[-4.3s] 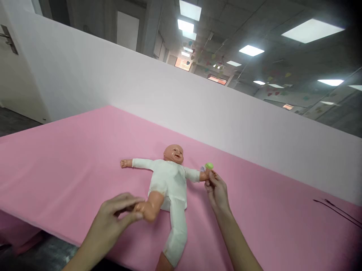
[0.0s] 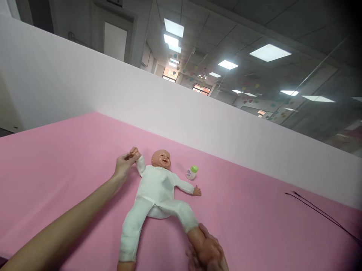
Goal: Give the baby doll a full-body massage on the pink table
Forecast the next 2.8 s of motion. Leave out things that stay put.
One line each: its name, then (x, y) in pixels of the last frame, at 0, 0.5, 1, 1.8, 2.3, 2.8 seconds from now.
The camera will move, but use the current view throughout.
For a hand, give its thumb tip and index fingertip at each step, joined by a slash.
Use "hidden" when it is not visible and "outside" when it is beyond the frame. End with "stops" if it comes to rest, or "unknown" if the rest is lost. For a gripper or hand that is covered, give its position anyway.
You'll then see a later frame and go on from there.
left hand: (141, 155)/(138, 156) (146, 162)/(144, 163) (139, 156)/(136, 158) (130, 153)/(127, 158) (152, 176)/(151, 174) (130, 154)/(127, 158)

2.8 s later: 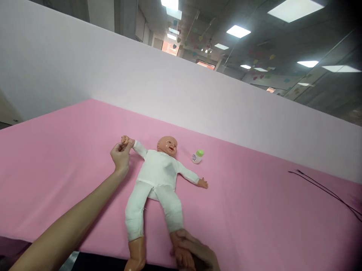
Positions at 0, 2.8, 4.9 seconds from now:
left hand: (133, 141)/(130, 145) (141, 145)/(137, 146) (166, 142)/(159, 138)

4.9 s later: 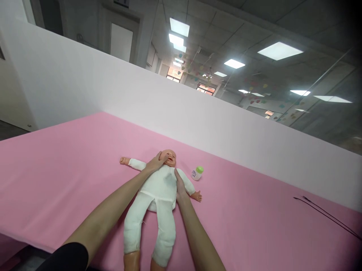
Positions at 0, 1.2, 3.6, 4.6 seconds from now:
baby doll in white outfit: (161, 185) (162, 200) (162, 190) (160, 191)
right hand: (176, 168)/(164, 174) (195, 175)/(172, 164) (182, 184)/(179, 186) (205, 174)/(200, 168)

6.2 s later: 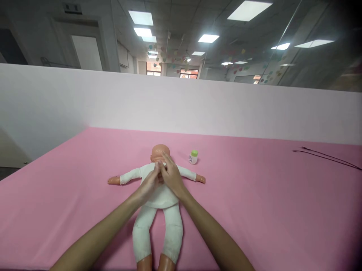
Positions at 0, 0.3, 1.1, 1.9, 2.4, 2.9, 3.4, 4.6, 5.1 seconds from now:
left hand: (163, 164)/(169, 163) (156, 167)/(158, 165) (156, 178)/(155, 183) (153, 182)/(154, 187) (151, 187)/(154, 193) unknown
right hand: (160, 161)/(159, 153) (164, 168)/(164, 168) (162, 176)/(161, 180) (162, 180)/(162, 187) (165, 186)/(161, 192) (164, 199)/(159, 205) (163, 170)/(162, 166) (164, 177)/(162, 180) (165, 181)/(162, 188)

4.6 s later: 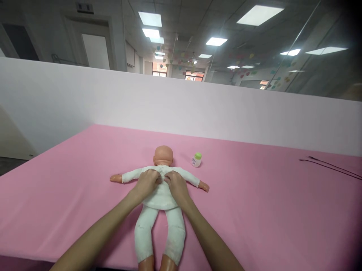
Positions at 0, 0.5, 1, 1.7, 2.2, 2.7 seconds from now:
right hand: (167, 178)/(165, 181) (168, 183)/(165, 189) (167, 189)/(163, 194) (166, 197)/(165, 204) (167, 169)/(168, 173) (166, 178)/(164, 179)

